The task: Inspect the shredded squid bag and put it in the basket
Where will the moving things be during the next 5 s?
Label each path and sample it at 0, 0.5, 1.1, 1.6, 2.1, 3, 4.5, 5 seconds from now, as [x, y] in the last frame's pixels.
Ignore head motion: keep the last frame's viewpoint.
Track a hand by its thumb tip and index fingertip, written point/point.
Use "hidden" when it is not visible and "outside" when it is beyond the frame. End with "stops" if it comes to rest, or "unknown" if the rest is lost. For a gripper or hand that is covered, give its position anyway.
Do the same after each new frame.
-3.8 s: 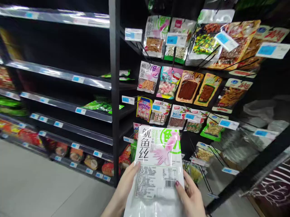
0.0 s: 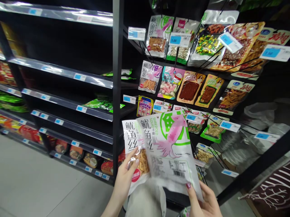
white shredded squid bag with pink squid print: [171, 154] [145, 153] [152, 167] [156, 169] stops
left hand: [139, 158]/[136, 147] [136, 161]/[133, 153] [138, 168]/[139, 157] [143, 173]/[143, 165] [145, 171]/[145, 166] [146, 173]/[145, 166] stops
right hand: [187, 184]/[195, 180] [132, 199]/[128, 192] [179, 177]/[179, 173] [171, 182]/[172, 184] [172, 179]/[171, 174] [173, 181]/[172, 180] [170, 185]/[171, 180] [173, 184]/[179, 191]

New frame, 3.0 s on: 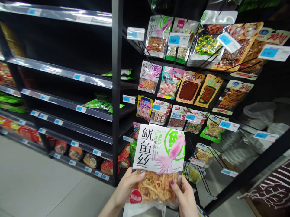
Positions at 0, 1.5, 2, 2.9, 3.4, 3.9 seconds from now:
white shredded squid bag with pink squid print: [156, 169] [157, 170] [157, 170] [158, 172] [158, 172] [229, 196]
left hand: [145, 173]/[145, 165] [145, 173]/[144, 166] [146, 173]/[144, 166] [147, 172]/[147, 165] [148, 171]/[150, 165] [158, 174]/[160, 170]
right hand: [172, 180]/[171, 179] [169, 185]/[170, 180] [172, 183]/[178, 190] [173, 180]/[172, 171] [173, 180]/[172, 172] outside

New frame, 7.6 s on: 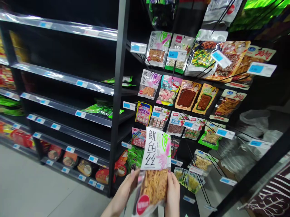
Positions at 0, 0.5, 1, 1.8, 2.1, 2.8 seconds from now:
white shredded squid bag with pink squid print: [155, 172] [163, 178] [157, 171] [154, 168] [152, 169] [148, 162]
left hand: [137, 171]/[146, 166] [153, 193]/[152, 165] [146, 174]/[143, 165] [141, 170]/[138, 164] [140, 169]/[137, 164] [150, 179]/[145, 160]

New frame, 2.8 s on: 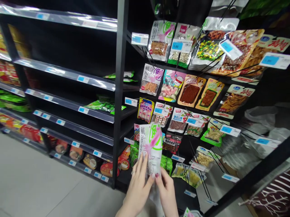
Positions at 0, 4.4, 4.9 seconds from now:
white shredded squid bag with pink squid print: [150, 158] outside outside
left hand: [152, 174]/[147, 156] outside/[178, 210] outside/[178, 210]
right hand: [156, 174]/[153, 163] outside outside

